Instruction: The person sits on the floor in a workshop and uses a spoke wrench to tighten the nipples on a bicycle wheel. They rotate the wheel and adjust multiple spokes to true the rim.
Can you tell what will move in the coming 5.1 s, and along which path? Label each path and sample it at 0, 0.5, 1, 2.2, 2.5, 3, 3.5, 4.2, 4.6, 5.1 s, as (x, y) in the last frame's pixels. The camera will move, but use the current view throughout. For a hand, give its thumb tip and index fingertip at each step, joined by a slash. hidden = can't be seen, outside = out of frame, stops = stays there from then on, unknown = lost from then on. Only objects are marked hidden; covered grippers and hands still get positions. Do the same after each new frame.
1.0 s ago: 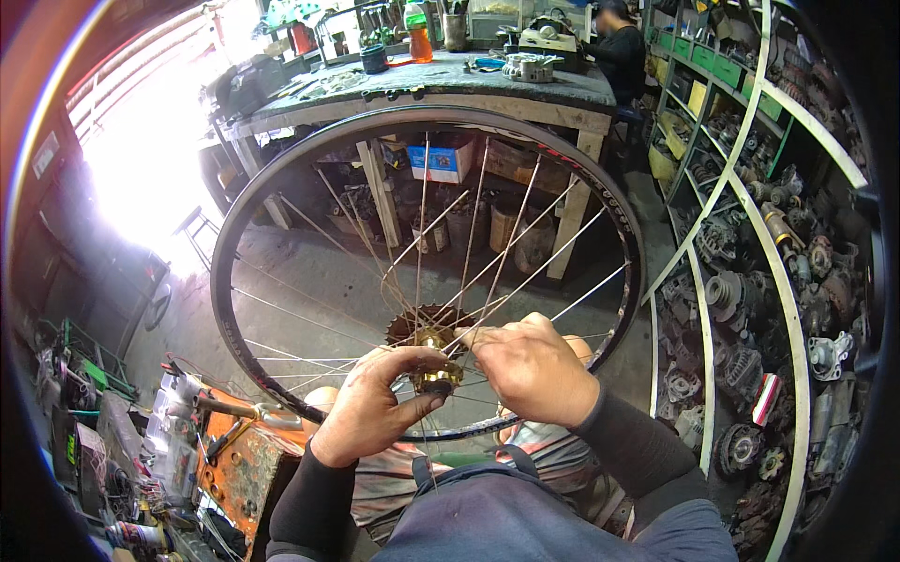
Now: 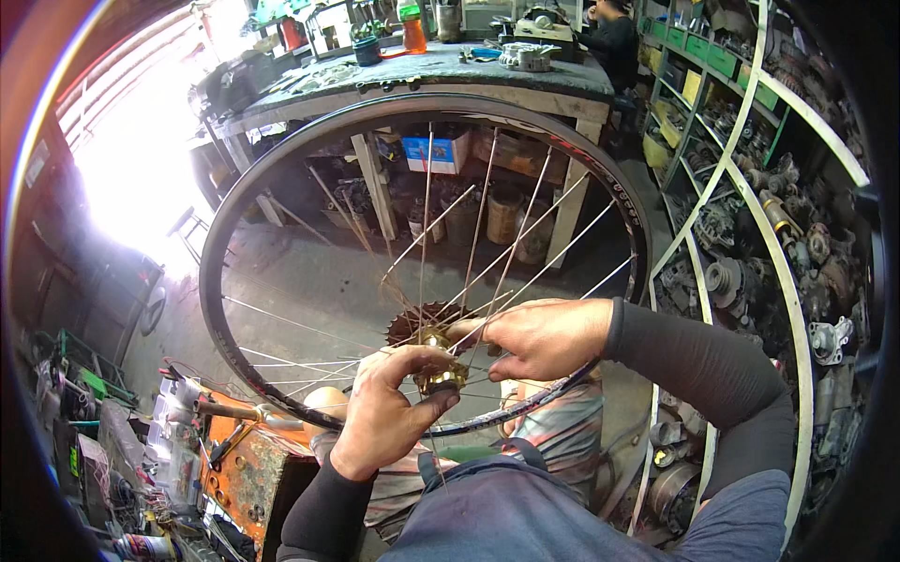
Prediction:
black bicycle wheel with gold hub: (435, 339) (433, 332) (431, 340) (429, 338) (431, 338) (436, 328) (398, 350) (447, 380) (451, 400) (444, 369)
left hand: (454, 395)/(447, 366) (454, 393)/(443, 356) (453, 399)/(444, 363) (456, 396)/(445, 350) (458, 392)/(449, 341) (464, 381)/(453, 334) (441, 393)/(425, 358) (467, 433)/(456, 426) (462, 438)/(460, 428) (469, 432)/(458, 423)
right hand: (489, 374)/(454, 337) (484, 354)/(478, 332) (484, 367)/(467, 329) (477, 383)/(459, 362) (474, 377)/(462, 359) (485, 354)/(471, 349) (487, 369)/(473, 354) (493, 397)/(482, 401) (495, 413)/(481, 422) (483, 413)/(454, 387)

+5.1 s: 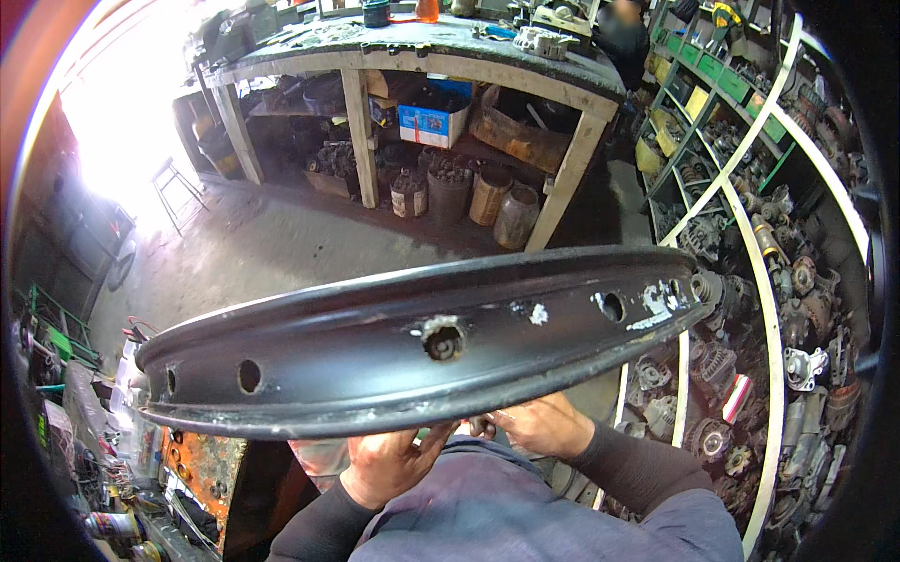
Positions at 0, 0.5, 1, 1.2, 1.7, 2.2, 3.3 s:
black bicycle wheel with gold hub: (429, 354) (419, 351) (414, 353) (414, 351) (416, 336) (410, 321) (405, 327)
left hand: (449, 422)/(440, 413) (444, 422)/(433, 412) (439, 406)/(436, 405) (439, 403)/(435, 400) (443, 383)/(411, 376) (431, 365)/(426, 355) (439, 365)/(426, 357)
right hand: (469, 405)/(439, 374) (473, 403)/(432, 384) (465, 402)/(425, 379) (466, 395)/(429, 370) (452, 357)/(417, 342) (439, 347)/(410, 331) (473, 347)/(440, 314)

